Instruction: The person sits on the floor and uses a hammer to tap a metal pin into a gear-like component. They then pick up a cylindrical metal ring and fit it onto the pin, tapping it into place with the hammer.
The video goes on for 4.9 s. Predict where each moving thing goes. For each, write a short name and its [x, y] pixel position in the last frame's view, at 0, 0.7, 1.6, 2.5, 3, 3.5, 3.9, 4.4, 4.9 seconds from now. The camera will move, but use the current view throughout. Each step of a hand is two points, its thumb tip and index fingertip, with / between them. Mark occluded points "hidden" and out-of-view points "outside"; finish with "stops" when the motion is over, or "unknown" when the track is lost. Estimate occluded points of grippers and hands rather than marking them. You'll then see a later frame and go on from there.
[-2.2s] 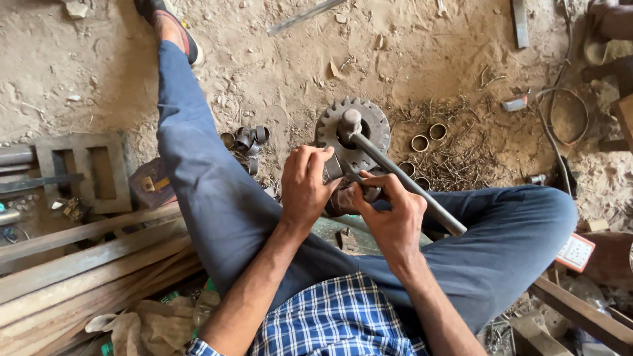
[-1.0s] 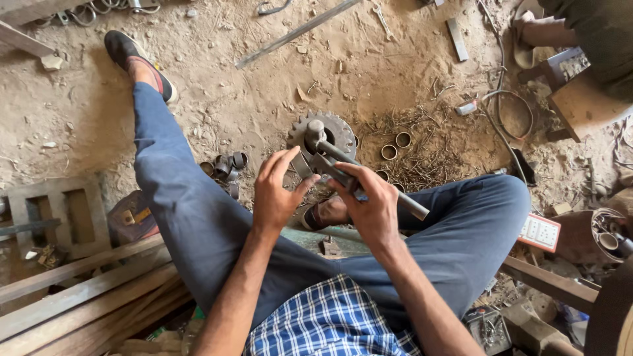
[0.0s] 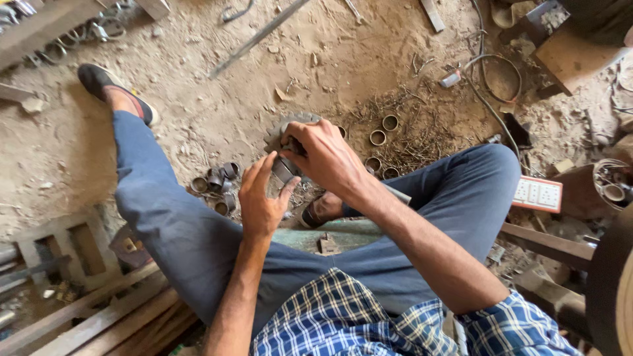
short cylindrical metal ring: [284, 169] [276, 168] [275, 166] [274, 164] [273, 163] [269, 162] [272, 169] [272, 161] [276, 163]
flat steel scraping tool: [293, 145] [302, 164] [293, 167] [293, 163] [290, 163] [288, 163] [290, 169] [291, 162] [294, 167]
left hand: [300, 180]/[274, 153] [289, 178]/[264, 155] [284, 176]/[268, 151] [281, 176]/[269, 151] [279, 176]/[271, 141] [281, 173]/[268, 148] [282, 180]/[268, 154] [282, 171]/[269, 145] [285, 169]/[274, 144]
right hand: [284, 155]/[292, 141] [320, 179]/[306, 147] [321, 194]/[296, 160] [318, 192]/[295, 160] [310, 191]/[290, 161] stops

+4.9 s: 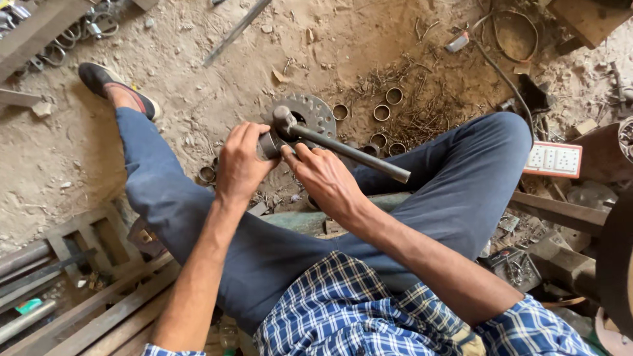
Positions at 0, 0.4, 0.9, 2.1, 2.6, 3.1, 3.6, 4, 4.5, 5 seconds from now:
right hand: [308, 172]/[287, 144] [309, 169]/[285, 137] [308, 170]/[286, 139] [311, 168]/[288, 138] [309, 164]/[285, 133] stops

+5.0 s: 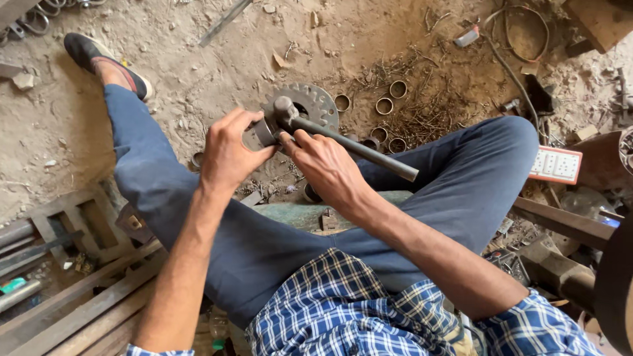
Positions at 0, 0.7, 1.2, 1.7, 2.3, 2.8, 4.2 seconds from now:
short cylindrical metal ring: [263, 133] [264, 128] [266, 132] [252, 144] [254, 168] [266, 165] [253, 163]
flat steel scraping tool: [285, 136] [282, 131] [290, 133] [296, 142] [298, 145] [284, 141] [284, 141]
left hand: [274, 144]/[261, 116] [274, 145]/[259, 113] [276, 143]/[262, 112] [267, 150]/[248, 131] [242, 186]/[260, 141] [255, 171]/[277, 140] [245, 170]/[262, 136]
right hand: [308, 158]/[286, 129] [301, 156]/[283, 129] [311, 165]/[288, 129] [316, 166]/[289, 130] [298, 157]/[300, 133] [280, 187]/[271, 169] [297, 176]/[296, 169]

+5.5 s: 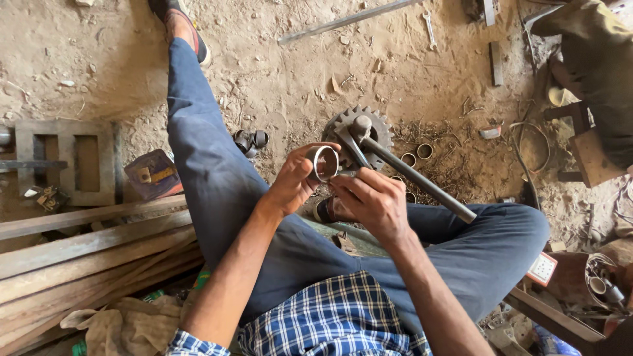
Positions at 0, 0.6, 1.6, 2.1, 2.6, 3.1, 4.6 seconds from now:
short cylindrical metal ring: [323, 163] [333, 163] [340, 181] [334, 180] [330, 189] [333, 186] [333, 164]
left hand: [306, 162]/[334, 149] [328, 179]/[340, 142] [341, 205]/[352, 163] [335, 203]/[343, 165] [326, 212]/[340, 175] [330, 209]/[346, 169] [329, 179]/[342, 148]
right hand: [334, 188]/[336, 178] [353, 176]/[346, 175] [350, 184]/[347, 187] [349, 185]/[343, 188] [342, 189]/[340, 191] [350, 191]/[346, 190] [351, 186]/[345, 166]

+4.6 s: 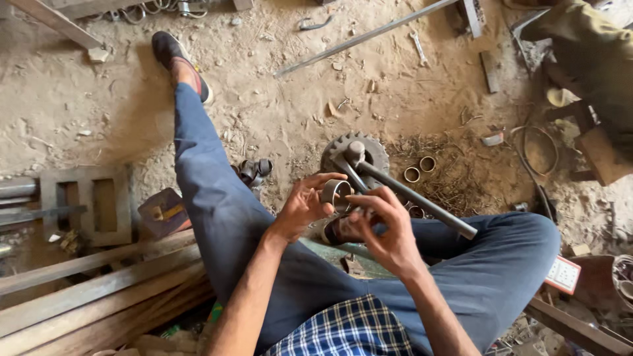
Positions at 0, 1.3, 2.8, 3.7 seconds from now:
short cylindrical metal ring: [337, 194] [337, 202] [323, 183] [337, 190]
left hand: [334, 210]/[345, 177] [341, 219]/[344, 194] [320, 187]/[324, 174] [342, 205]/[342, 171]
right hand: [356, 215]/[349, 197] [348, 199]/[352, 189] [368, 190]/[371, 188] [358, 202]/[359, 181]

